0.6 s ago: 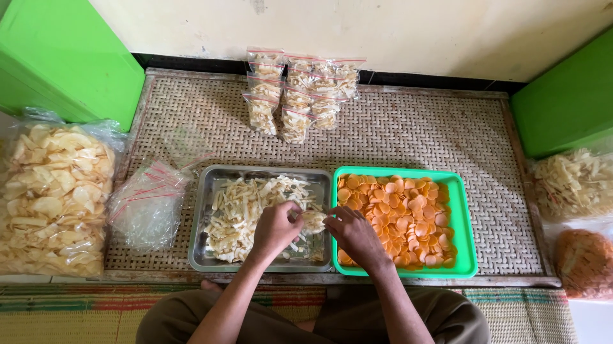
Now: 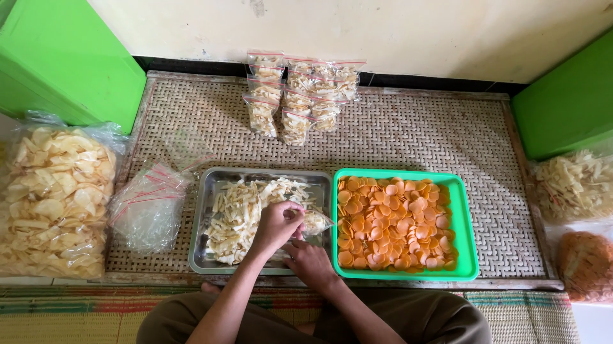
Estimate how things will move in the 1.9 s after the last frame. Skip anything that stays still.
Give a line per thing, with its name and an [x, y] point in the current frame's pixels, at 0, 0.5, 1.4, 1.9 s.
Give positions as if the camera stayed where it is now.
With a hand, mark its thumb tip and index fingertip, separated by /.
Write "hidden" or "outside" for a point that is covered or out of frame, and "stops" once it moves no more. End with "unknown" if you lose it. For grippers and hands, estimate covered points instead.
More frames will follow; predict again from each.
right hand: [284, 258]/[285, 250] [299, 245]/[300, 252] [313, 235]/[310, 212] [323, 233]/[325, 222]

